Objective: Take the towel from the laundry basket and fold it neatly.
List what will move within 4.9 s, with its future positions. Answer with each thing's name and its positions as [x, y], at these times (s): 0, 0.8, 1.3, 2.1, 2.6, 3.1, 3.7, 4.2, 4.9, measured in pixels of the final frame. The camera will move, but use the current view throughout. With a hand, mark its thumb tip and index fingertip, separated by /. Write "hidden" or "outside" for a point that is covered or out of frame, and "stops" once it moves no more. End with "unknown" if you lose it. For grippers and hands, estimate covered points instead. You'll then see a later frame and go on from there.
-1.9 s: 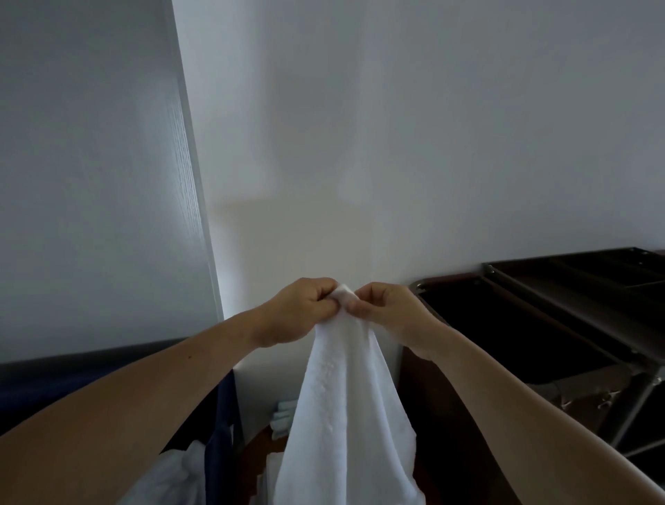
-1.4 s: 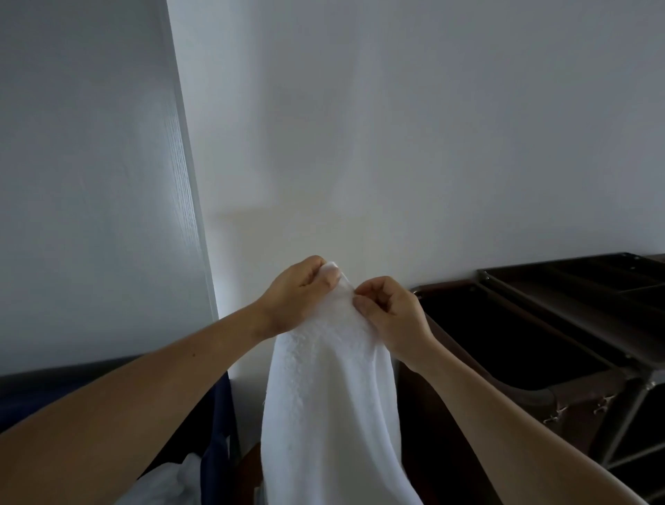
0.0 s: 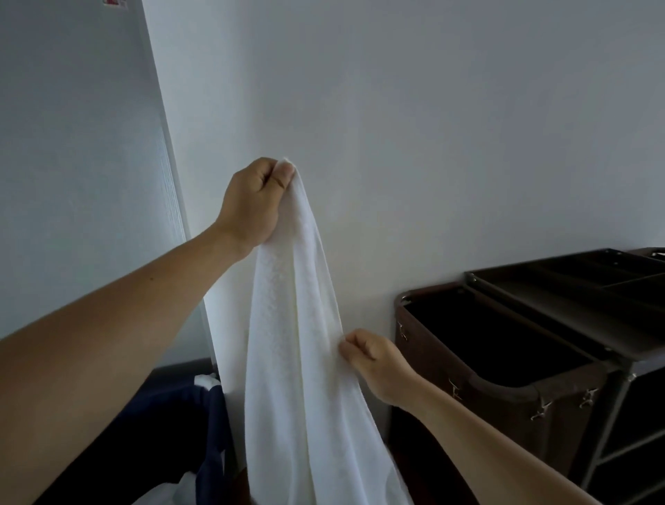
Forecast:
white towel: [304, 359] [302, 367] [300, 367] [319, 371] [327, 397] [317, 389] stops
left hand: [285, 162]/[287, 187] [271, 171]/[263, 198] [254, 180]/[250, 207] [189, 243]/[182, 234] [307, 308]/[327, 298] [305, 260]/[302, 276] [251, 247]/[249, 263] [250, 252]/[248, 269] [227, 255]/[227, 271]
right hand: [339, 343]/[342, 360] [353, 368]/[365, 388] [353, 387]/[359, 400] [396, 290]/[391, 287] [319, 301]/[309, 301] [341, 315]/[344, 305] [393, 357]/[407, 372] [430, 339]/[426, 337] [394, 347]/[409, 363]

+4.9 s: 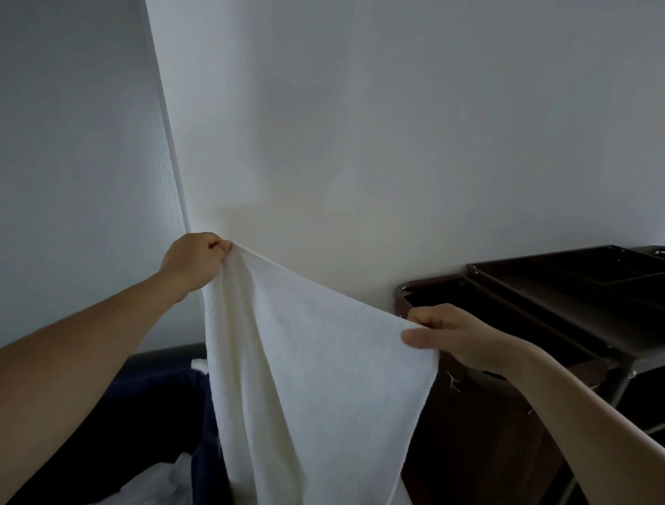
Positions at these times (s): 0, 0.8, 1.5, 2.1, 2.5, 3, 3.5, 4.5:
white towel: [312, 380] [316, 373] [330, 391] [346, 401] [343, 414] [325, 365] [308, 332] [304, 343]
left hand: [226, 239]/[226, 255] [229, 244]/[231, 253] [253, 251]/[257, 240] [347, 279]/[340, 298] [352, 308]/[340, 307] [314, 233]/[318, 231] [279, 151]/[282, 149] [269, 177]/[271, 174]
right hand: [396, 339]/[412, 355] [430, 298]/[437, 276] [424, 291]/[430, 301] [359, 287]/[365, 310] [363, 299]/[344, 304] [387, 291]/[376, 281] [370, 354]/[368, 328] [369, 368]/[357, 309]

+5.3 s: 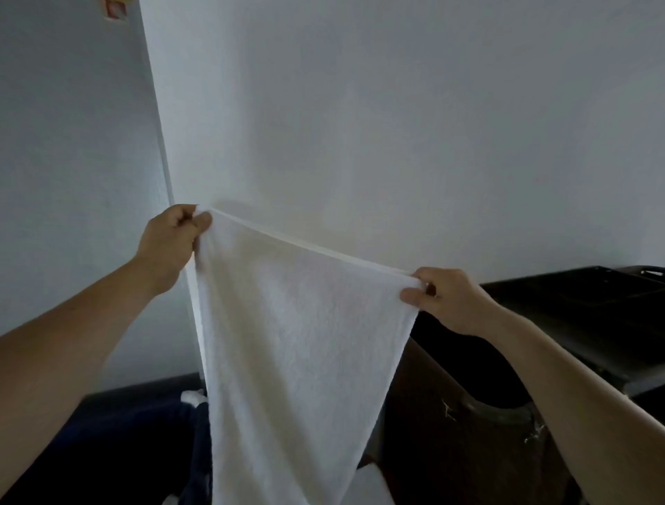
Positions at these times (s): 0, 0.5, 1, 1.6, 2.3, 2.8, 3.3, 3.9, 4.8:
white towel: [296, 354] [305, 343] [295, 349] [312, 347] [304, 367] [321, 317] [325, 430] outside outside
left hand: [208, 212]/[209, 214] [168, 236]/[172, 244] [191, 225]/[199, 229] [186, 224]/[192, 233] [185, 224]/[187, 233] [197, 190]/[198, 197] [158, 315]/[157, 326] outside outside
right hand: [399, 289]/[409, 299] [373, 212]/[373, 184] [402, 230]/[403, 239] [409, 191]/[413, 201] [390, 233]/[403, 223] [398, 203]/[411, 192] [429, 308]/[445, 296] outside outside

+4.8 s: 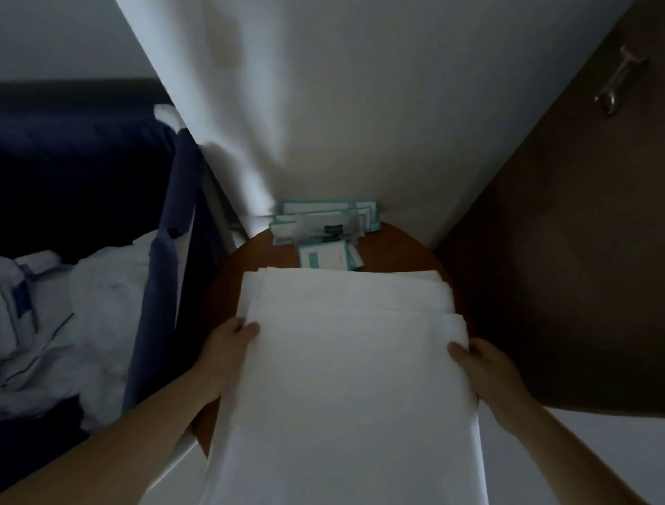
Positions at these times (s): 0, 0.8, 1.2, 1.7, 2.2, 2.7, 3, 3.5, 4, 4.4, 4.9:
white towel: [348, 406] [355, 394] [350, 396] [347, 399] [352, 387] [356, 304] [353, 375] [353, 411] [352, 396] [348, 400] [353, 386]
left hand: [258, 322]/[262, 324] [281, 333]/[249, 299] [286, 427]/[270, 373] [229, 461]/[214, 470] [258, 389]/[241, 386] [212, 322]/[212, 326] [245, 420]/[239, 424] [226, 446]/[226, 447] [226, 434]/[227, 431] [213, 419]/[218, 426] [240, 428]/[231, 430]
right hand: [446, 345]/[447, 349] [437, 363]/[466, 334] [455, 463]/[476, 452] [451, 461]/[466, 478] [453, 412]/[467, 407] [503, 319]/[510, 321] [457, 412]/[469, 414] [476, 442]/[482, 439] [477, 428]/[480, 427] [490, 416]/[491, 414] [457, 426]/[469, 425]

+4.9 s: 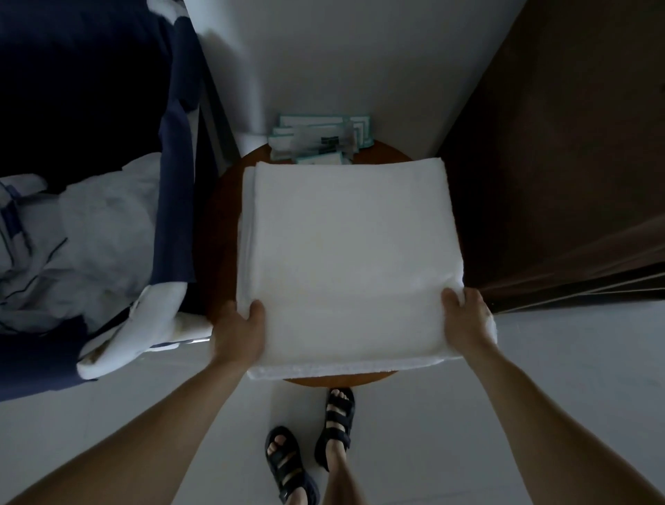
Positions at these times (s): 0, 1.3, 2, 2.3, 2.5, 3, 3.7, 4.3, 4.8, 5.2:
white towel: [355, 262] [350, 249] stops
white towel: [109, 237] [109, 237] [109, 237] [109, 237] [109, 237] [109, 237] [141, 234] outside hidden hidden
left hand: [255, 298]/[245, 307] [334, 280]/[319, 241] [310, 302]/[296, 264] [308, 255]/[293, 217] [251, 181]/[228, 138] outside [66, 208]/[61, 198] outside outside unknown
right hand: [446, 289]/[455, 294] [386, 266]/[403, 232] [385, 309]/[407, 271] [362, 271]/[386, 230] [306, 215]/[328, 169] [36, 131]/[59, 79] [137, 230]/[153, 216] outside/[12, 85] unknown

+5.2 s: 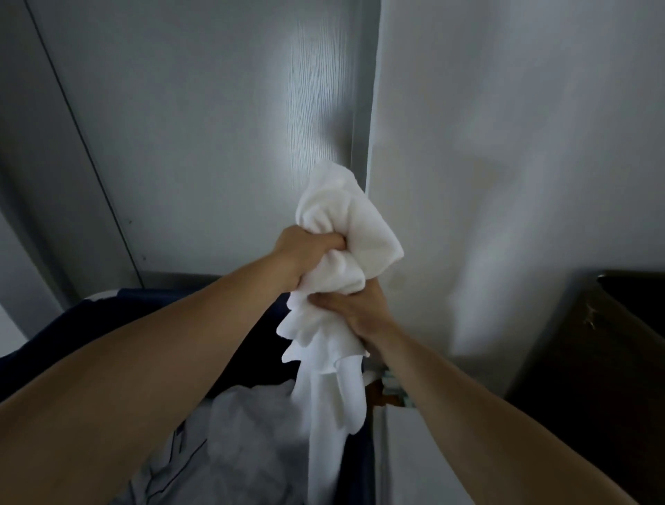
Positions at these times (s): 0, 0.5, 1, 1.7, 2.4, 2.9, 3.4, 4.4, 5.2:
white towel: [335, 307] [368, 248] [542, 236] outside outside [615, 354] [558, 451] [650, 409] outside
left hand: [334, 237]/[325, 246] [396, 124]/[401, 149] [565, 85]/[571, 110] [568, 325]/[556, 308] [576, 252]/[583, 238] [577, 303]/[543, 291] [540, 325]/[519, 333] [629, 211]/[611, 230] [629, 227]/[625, 205]
right hand: [308, 294]/[322, 268] [387, 190]/[405, 162] [585, 119]/[613, 95] outside outside [610, 324]/[593, 306] [561, 358]/[558, 324] [664, 250]/[648, 268] [657, 251]/outside

